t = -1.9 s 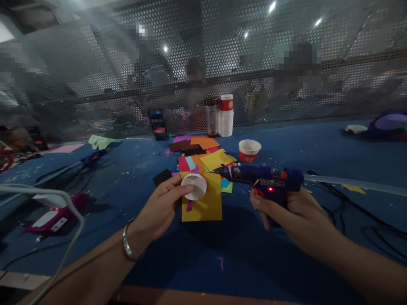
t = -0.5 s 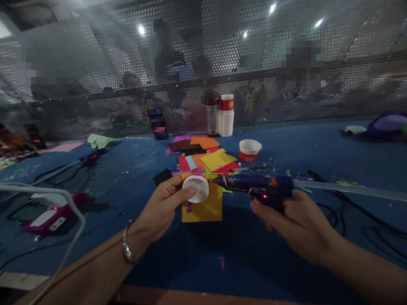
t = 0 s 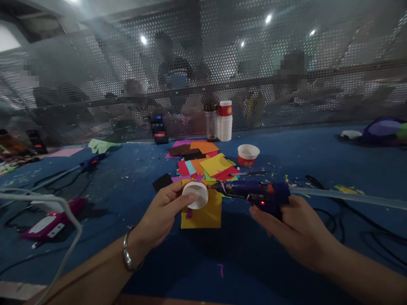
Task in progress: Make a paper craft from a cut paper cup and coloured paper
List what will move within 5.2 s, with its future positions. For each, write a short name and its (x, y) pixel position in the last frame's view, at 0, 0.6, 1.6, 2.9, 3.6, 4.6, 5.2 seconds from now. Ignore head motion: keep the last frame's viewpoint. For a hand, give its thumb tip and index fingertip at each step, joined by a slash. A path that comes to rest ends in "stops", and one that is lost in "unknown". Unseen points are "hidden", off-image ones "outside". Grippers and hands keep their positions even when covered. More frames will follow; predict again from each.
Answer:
cut paper cup with yellow sheet and purple strip: (199, 202) (200, 203) (201, 206) (193, 186) (194, 189) (192, 190) (195, 194)
blue hot glue gun: (258, 193) (258, 194) (258, 195) (268, 172) (268, 169) (281, 166) (257, 203)
left hand: (201, 194)/(202, 190) (201, 196)/(202, 196) (202, 198)/(204, 198) (189, 185)/(189, 177) (189, 186)/(194, 184) (190, 188)/(190, 190) (196, 191)/(196, 191)
right hand: (249, 207)/(271, 238) (250, 206)/(272, 237) (251, 204)/(251, 220) (252, 182)/(270, 199) (257, 180)/(271, 191) (265, 177)/(279, 196) (240, 216)/(270, 247)

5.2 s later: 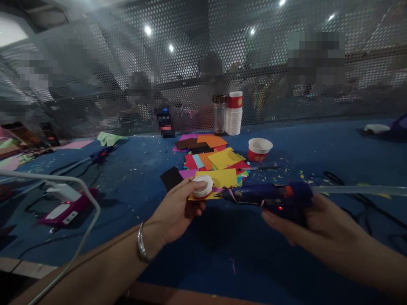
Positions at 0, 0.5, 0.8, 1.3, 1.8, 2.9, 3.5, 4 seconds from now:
blue hot glue gun: (277, 198) (273, 202) (273, 203) (273, 207) (275, 209) (275, 213) (279, 205) (287, 184)
left hand: (206, 184)/(206, 184) (208, 187)/(209, 186) (208, 186)/(208, 185) (208, 187)/(208, 184) (210, 186)/(208, 184) (213, 186)/(209, 184) (210, 188)/(210, 180) (211, 188)/(206, 175)
right hand: (257, 211)/(291, 245) (260, 212)/(247, 206) (267, 213)/(262, 220) (268, 213)/(266, 224) (270, 213)/(269, 226) (270, 217)/(268, 231) (271, 213)/(267, 225) (269, 194)/(288, 223)

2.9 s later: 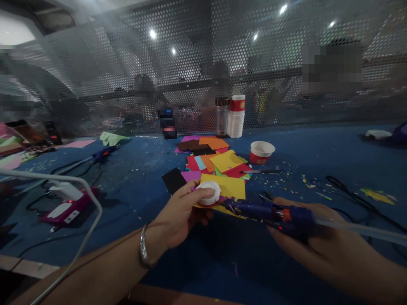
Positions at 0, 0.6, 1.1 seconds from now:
blue hot glue gun: (279, 217) (282, 210) (291, 188)
left hand: (216, 189)/(211, 186) (213, 190)/(213, 183) (213, 190)/(209, 177)
right hand: (273, 221)/(271, 236) (274, 217)/(270, 229) (273, 198)/(291, 228)

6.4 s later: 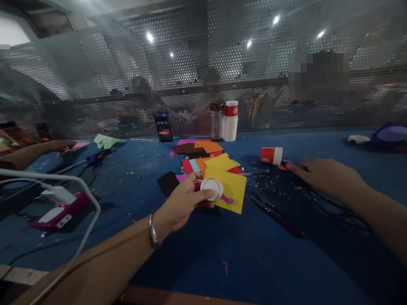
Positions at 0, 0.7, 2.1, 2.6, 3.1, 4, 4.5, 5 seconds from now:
cut paper cup with yellow sheet and purple strip: (218, 191) (227, 200) (210, 190) (217, 202) (231, 223) (232, 209) stops
dark scissors: (277, 215) hidden (266, 206) (270, 195) (270, 193) (263, 193) (256, 192) (254, 194)
left hand: (218, 190)/(211, 179) (229, 204)/(217, 183) (214, 183)/(214, 177) (226, 199)/(222, 191) (241, 230)/(233, 213) (238, 220)/(230, 205) (230, 211)/(224, 201) (233, 214)/(225, 206)
right hand: (288, 162)/(303, 178) (247, 199)/(254, 209) (270, 209)/(274, 211) (265, 193)/(269, 198) (251, 180)/(251, 193) (246, 189)/(240, 190) (248, 193)/(237, 186) (249, 198)/(236, 191)

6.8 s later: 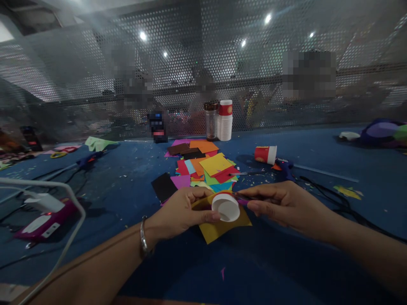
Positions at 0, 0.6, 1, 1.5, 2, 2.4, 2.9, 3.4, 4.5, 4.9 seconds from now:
left hand: (226, 219)/(224, 207) (226, 225)/(225, 212) (228, 229)/(231, 213) (228, 230)/(232, 213) (227, 224)/(218, 208) (227, 225)/(222, 210) (224, 218)/(215, 190) (226, 220)/(217, 202) (227, 220)/(220, 204) (226, 223)/(220, 206)
right hand: (243, 205)/(230, 197) (244, 209)/(229, 196) (244, 211)/(229, 197) (244, 211)/(228, 201) (244, 210)/(231, 201) (243, 210)/(230, 202) (244, 209)/(230, 202) (245, 209)/(232, 204) stops

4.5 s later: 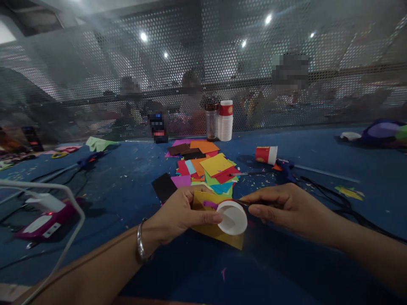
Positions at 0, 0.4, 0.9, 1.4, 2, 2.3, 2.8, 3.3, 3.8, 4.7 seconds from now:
cut paper cup with yellow sheet and purple strip: (225, 219) (224, 219) (223, 220) (223, 221) (221, 216) (221, 208) (223, 194) (221, 198) (220, 199) (222, 202)
dark scissors: (251, 204) (250, 205) (250, 205) (250, 206) (250, 206) (252, 200) (254, 190) (251, 196) (251, 197) (251, 201)
left hand: (228, 221)/(221, 205) (227, 223)/(221, 207) (227, 223)/(225, 207) (228, 223)/(225, 210) (223, 209)/(220, 196) (216, 213)/(218, 190) (227, 206)/(232, 192) (234, 211)/(229, 203) (232, 212)/(227, 209) (232, 217)/(232, 200)
right hand: (246, 210)/(231, 206) (245, 213)/(231, 207) (245, 212)/(231, 206) (245, 215)/(230, 208) (245, 212)/(233, 208) (247, 205)/(235, 202) (248, 193)/(236, 192) (245, 202)/(233, 199) (247, 205)/(234, 199) (247, 209)/(235, 207)

